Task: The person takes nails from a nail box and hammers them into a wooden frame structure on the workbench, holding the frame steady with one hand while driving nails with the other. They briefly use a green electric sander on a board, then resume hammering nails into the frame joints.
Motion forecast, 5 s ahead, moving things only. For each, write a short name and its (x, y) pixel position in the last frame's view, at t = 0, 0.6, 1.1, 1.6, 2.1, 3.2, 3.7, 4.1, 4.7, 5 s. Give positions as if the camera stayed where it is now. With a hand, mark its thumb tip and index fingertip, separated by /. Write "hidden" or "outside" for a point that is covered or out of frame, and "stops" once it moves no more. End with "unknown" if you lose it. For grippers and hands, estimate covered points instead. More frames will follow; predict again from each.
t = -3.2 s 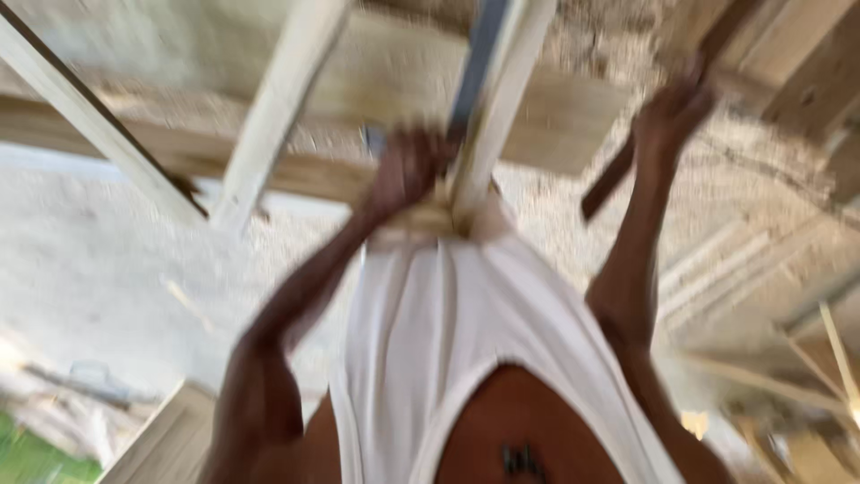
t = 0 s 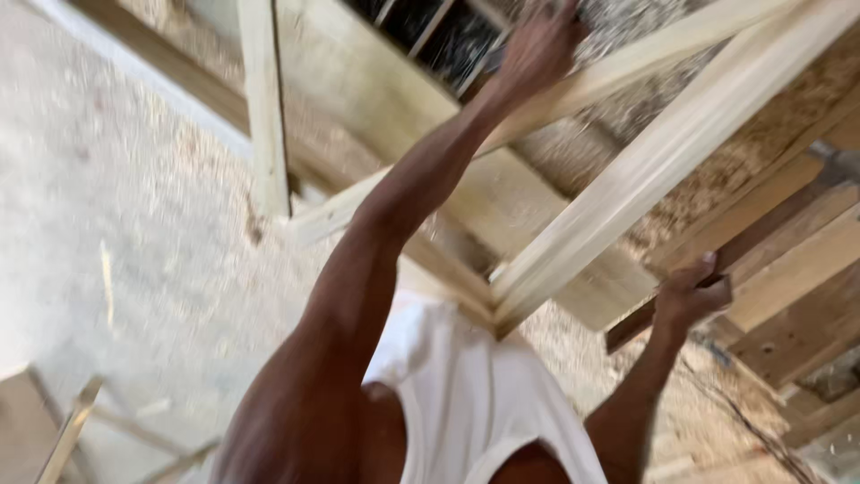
claw hammer with wooden handle: (746, 242) (584, 354) (518, 372) (468, 382) (430, 357) (471, 356) (466, 412) (462, 411) (397, 346) (465, 389)
metal try square with black handle: (497, 58) (570, 79) hidden hidden hidden hidden hidden hidden hidden hidden
small metal nail: hidden hidden hidden hidden (499, 321) (483, 298) (474, 299) stops
left hand: (575, 61)/(586, 27) outside outside (447, 32)/outside (501, 325)/(502, 320) (479, 307)/(476, 297) (450, 310)/(481, 288) (401, 254)/(421, 235) (413, 259)/(430, 243) (414, 254)/(428, 236)
right hand: (715, 249)/(695, 263) (557, 362)/(537, 374) (498, 377)/(484, 386) (447, 378)/(435, 387) (410, 363)/(395, 367) (467, 383)/(451, 380) (486, 399)/(478, 393) (479, 392)/(474, 383) (420, 344)/(416, 336) (476, 387)/(472, 377)

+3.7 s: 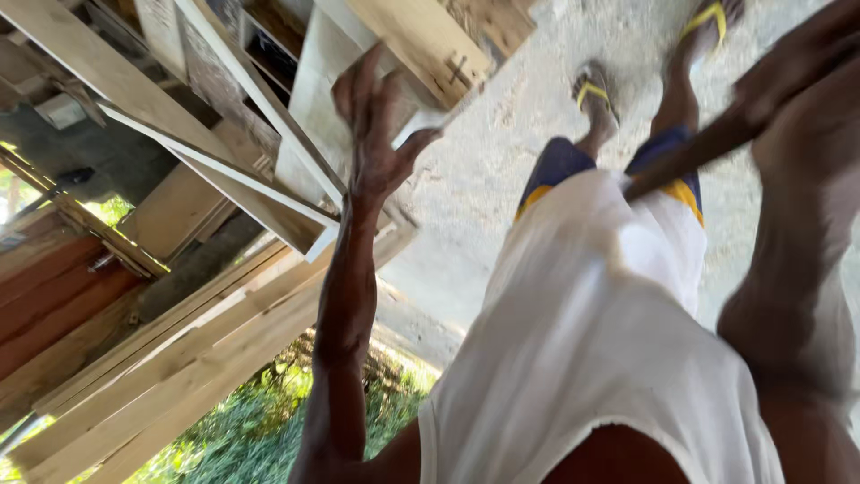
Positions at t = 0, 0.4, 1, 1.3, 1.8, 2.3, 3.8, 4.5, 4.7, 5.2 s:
claw hammer with wooden handle: (746, 118) (774, 118) (618, 167) (720, 93) (586, 165) (547, 125) hidden (765, 118) (754, 120) (612, 116)
left hand: (440, 120)/(406, 71) (433, 138)/(407, 111) (432, 128)/(406, 107) (431, 123)/(408, 104) (426, 138)/(397, 114) (428, 149)/(402, 125) (276, 100)/(279, 98) (262, 13)/(261, 6) (226, 40)/(219, 29) (392, 80)/(395, 76)
right hand: (742, 61)/(734, 69) (742, 62)/(731, 64) (634, 132)/(632, 130) (719, 69)/(708, 67) (573, 139)/(578, 136) (558, 154)/(562, 152) (745, 154)/(716, 188) (765, 89)/(736, 129) (751, 117)/(714, 150) (591, 147)/(608, 163)

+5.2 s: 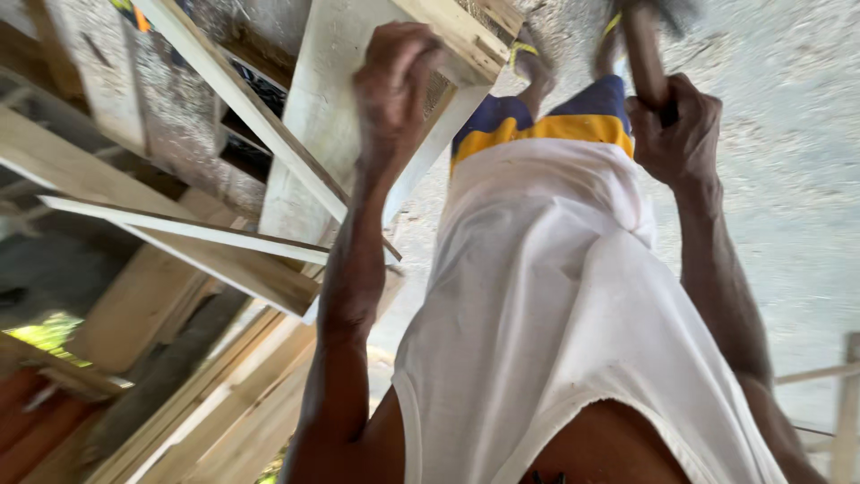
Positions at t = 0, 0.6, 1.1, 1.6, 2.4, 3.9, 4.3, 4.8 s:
claw hammer with wooden handle: (646, 60) (579, 56) (580, 51) (682, 112) (629, 114) (624, 194) (727, 203) (798, 235)
small metal nail: (438, 46) (468, 52) (473, 55) (471, 63) hidden hidden hidden hidden
left hand: (434, 50)/(434, 47) (467, 55)/(463, 52) (467, 57)/(470, 56) (464, 136)/(420, 76) (437, 138)/(407, 111) (440, 73)/(422, 56) (425, 93)/(374, 65) (670, 30)/outside
right hand: (631, 96)/(650, 110) (598, 92)/(591, 47) (612, 88)/(597, 46) (657, 68)/(646, 93) (599, 108)/(605, 112) (614, 209)/(638, 206) (706, 202)/(700, 207) (788, 216)/(775, 227)

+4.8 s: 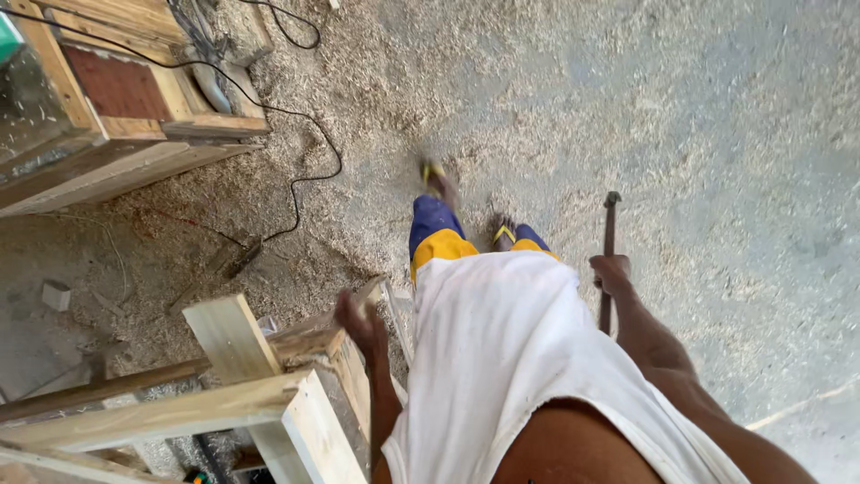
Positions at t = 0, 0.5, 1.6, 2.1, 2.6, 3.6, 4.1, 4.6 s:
claw hammer with wooden handle: (609, 255) (533, 107) outside outside outside outside outside outside
left hand: (363, 299)/(344, 290) outside outside outside outside outside outside outside
right hand: (587, 255)/(592, 265) (512, 121)/(517, 125) outside outside outside outside outside outside

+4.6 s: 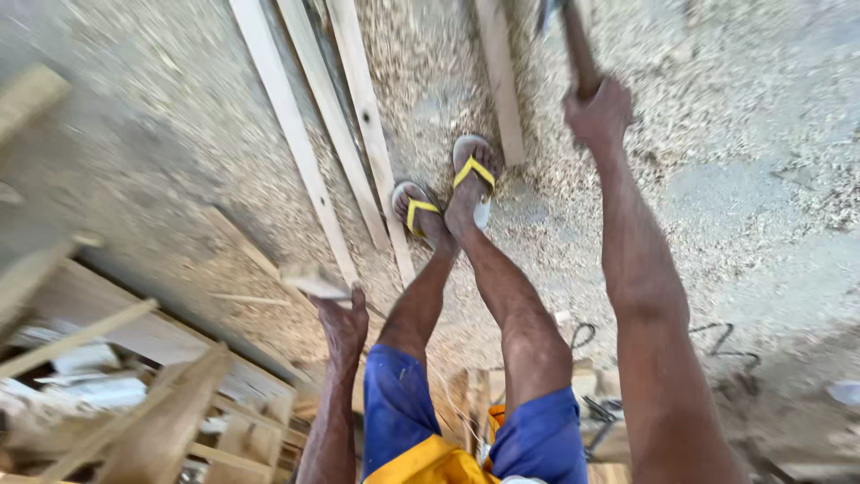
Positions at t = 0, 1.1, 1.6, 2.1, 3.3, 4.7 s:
claw hammer with wooden handle: (580, 60) hidden hidden hidden outside outside
pale straight wooden slat: (320, 285) hidden hidden hidden outside outside
yellowish rough wooden slat: (583, 38) hidden hidden hidden outside outside

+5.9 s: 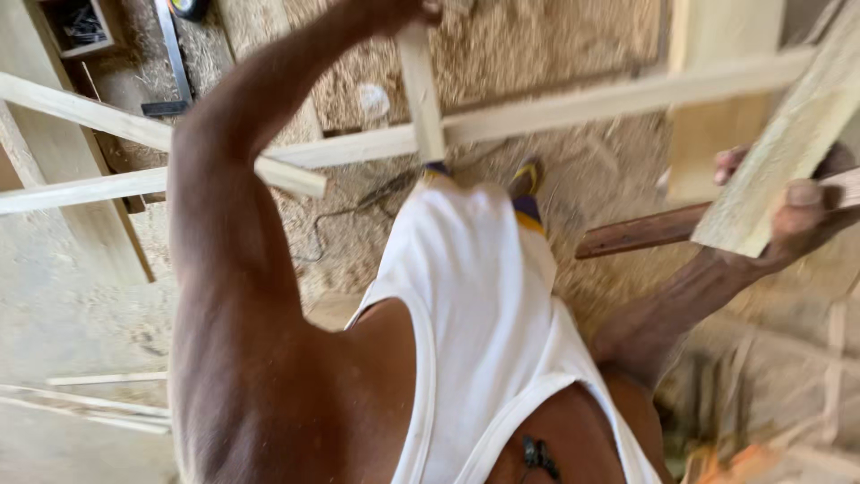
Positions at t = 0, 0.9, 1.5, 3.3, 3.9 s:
claw hammer with wooden handle: (766, 212) outside outside (473, 169) (469, 192)
pale straight wooden slat: hidden outside outside (454, 20) (447, 23)
yellowish rough wooden slat: (795, 124) outside outside hidden hidden
right hand: (778, 187)/(798, 147) outside outside (450, 161)/(462, 170) (462, 167)/(465, 180)

